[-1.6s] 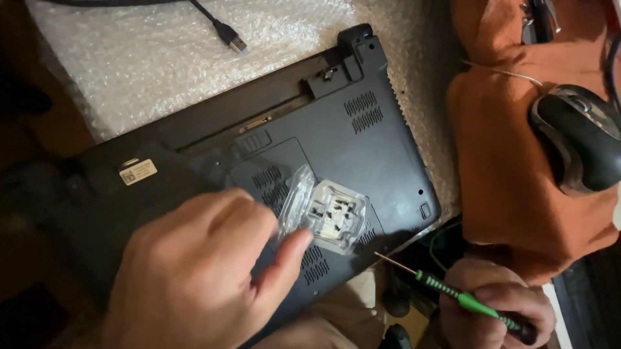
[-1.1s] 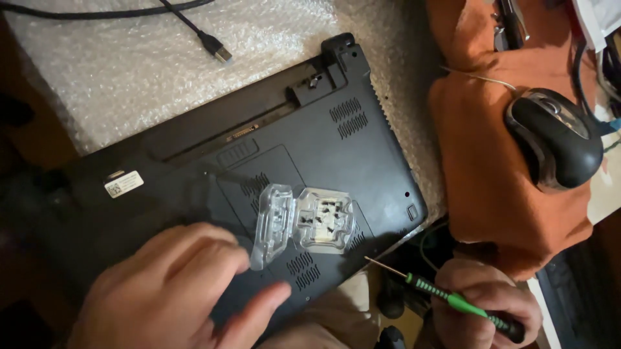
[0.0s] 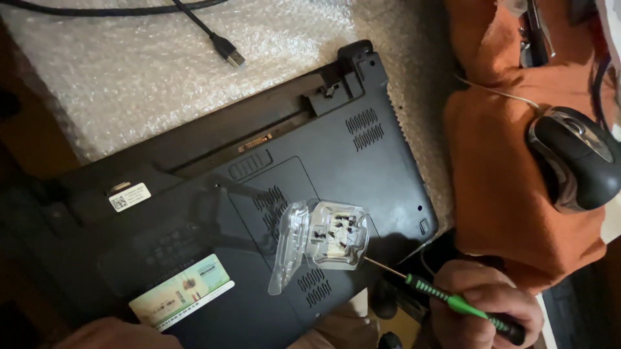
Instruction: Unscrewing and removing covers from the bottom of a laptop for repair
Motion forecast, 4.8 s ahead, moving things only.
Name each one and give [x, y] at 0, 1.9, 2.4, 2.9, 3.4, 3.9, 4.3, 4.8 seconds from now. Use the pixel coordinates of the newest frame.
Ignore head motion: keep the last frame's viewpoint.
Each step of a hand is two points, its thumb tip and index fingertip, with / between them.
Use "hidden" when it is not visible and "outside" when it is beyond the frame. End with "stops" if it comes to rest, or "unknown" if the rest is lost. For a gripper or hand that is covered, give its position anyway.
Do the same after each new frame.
green and black screwdriver: [456, 303] [453, 317] outside outside outside outside [305, 186] [268, 188]
tiny black screw: hidden [358, 257] [296, 334] outside hidden hidden hidden hidden
left hand: outside/[182, 343] outside/[232, 329] outside outside outside outside outside outside
right hand: [476, 307]/[477, 301] [477, 341]/[472, 317] outside outside outside outside [318, 217]/[320, 162] [272, 221]/[280, 170]

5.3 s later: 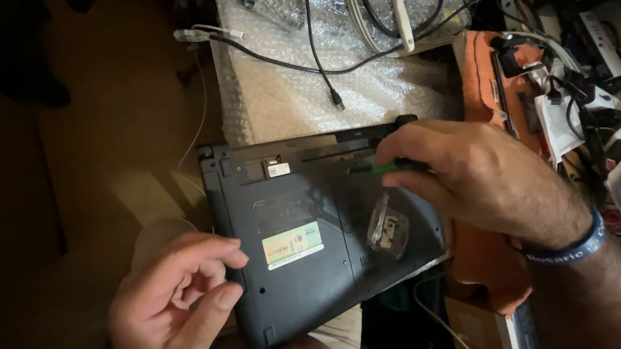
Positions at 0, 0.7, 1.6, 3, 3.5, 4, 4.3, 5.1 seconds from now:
green and black screwdriver: [384, 168] [379, 156] [381, 154] [365, 162] [411, 161] [416, 301] [340, 326] [319, 324]
left hand: [238, 280]/[234, 245] [343, 173]/[347, 174] [164, 225]/[172, 216] [154, 227]/[163, 221] [254, 201]/[253, 183] [191, 269]/[176, 232] [239, 326]/[238, 284] [251, 332]/[248, 295]
right hand: [388, 185]/[384, 158] [358, 171]/[388, 150] [370, 166]/[404, 158] [387, 172]/[383, 157] [426, 185]/[417, 149] [437, 329]/[409, 294] [345, 348]/[339, 314] [321, 346]/[314, 315]

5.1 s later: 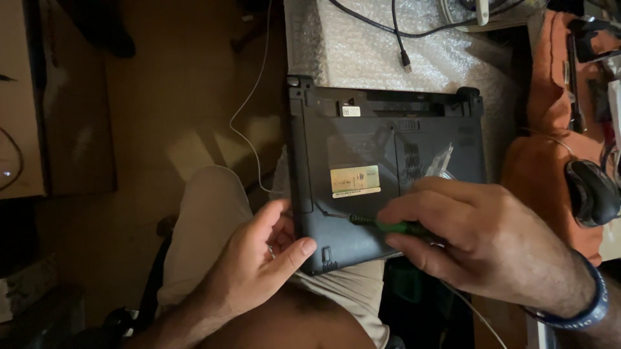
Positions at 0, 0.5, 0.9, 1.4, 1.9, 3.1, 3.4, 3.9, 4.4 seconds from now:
green and black screwdriver: [390, 226] [349, 222] [342, 226] [358, 223] hidden [363, 234] hidden hidden hidden
right hand: [390, 245]/[386, 218] [372, 238]/[372, 232] [344, 237]/[383, 231] [347, 240]/[373, 224] [343, 240]/[370, 234] [348, 234]/[369, 222] [348, 226]/[373, 233] [347, 230]/[378, 236] [331, 241]/[377, 231]

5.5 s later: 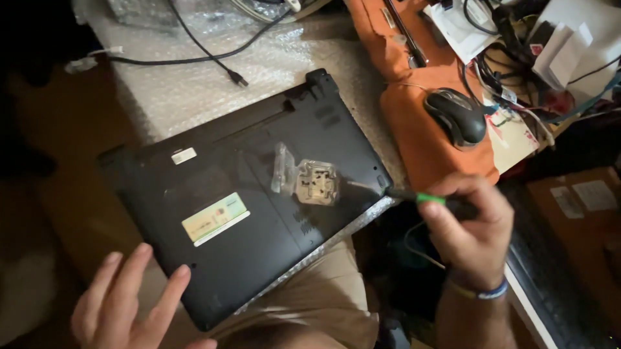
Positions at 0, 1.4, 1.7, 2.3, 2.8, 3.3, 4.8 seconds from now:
green and black screwdriver: [422, 197] [394, 215] [389, 243] [380, 259] [392, 263] [322, 301] outside
tiny black screw: hidden [330, 197] [299, 237] hidden hidden hidden hidden
left hand: [214, 339]/[186, 270] [204, 299]/[203, 278] [284, 258]/[269, 236] [285, 260]/[281, 260] [301, 275]/[297, 278] [153, 344]/[145, 304] [202, 323]/[206, 348]
right hand: [422, 202]/[435, 194] [394, 220]/[403, 212] [396, 252]/[400, 238] [386, 268]/[391, 253] [400, 281]/[404, 248] [326, 316]/[330, 290] outside

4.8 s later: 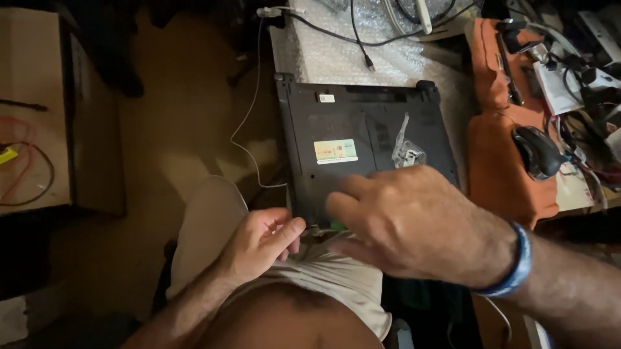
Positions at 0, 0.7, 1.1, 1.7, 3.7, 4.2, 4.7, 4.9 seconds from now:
green and black screwdriver: [337, 225] hidden hidden hidden [471, 199] [459, 189] [471, 203] [464, 202]
tiny black screw: hidden hidden hidden hidden hidden [407, 160] [405, 173] [405, 180]
right hand: [331, 238]/[348, 222] [313, 236]/[348, 224] [314, 232]/[342, 224] [306, 242]/[341, 227] [473, 203]/[476, 197] [460, 193]/[461, 188] [471, 207]/[475, 202] [466, 201]/[465, 200]

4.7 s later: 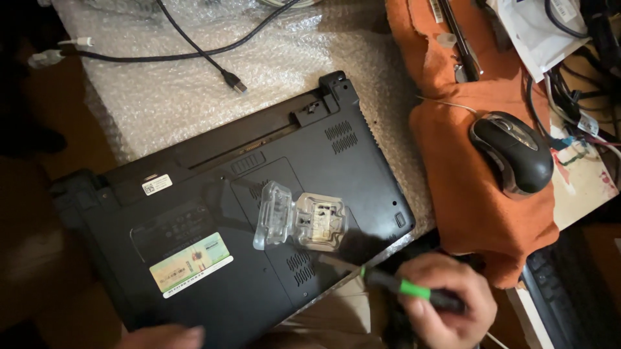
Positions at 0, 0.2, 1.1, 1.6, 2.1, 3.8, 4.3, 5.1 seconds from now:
green and black screwdriver: [408, 288] [380, 325] [435, 322] [428, 315] [511, 271] [469, 230] [458, 233] [453, 240]
tiny black screw: [294, 278] [283, 308] hidden hidden hidden hidden hidden hidden
left hand: outside/[217, 321] [270, 341]/[265, 285] [174, 281]/[192, 269] [174, 270]/[191, 254] [181, 264]/[197, 246] unknown
right hand: [407, 298]/[414, 281] [380, 330]/[386, 312] [428, 320]/[392, 318] [447, 322]/[402, 309] [507, 283]/[514, 270] [457, 235]/[489, 231] [442, 244]/[473, 223] [450, 245]/[467, 235]

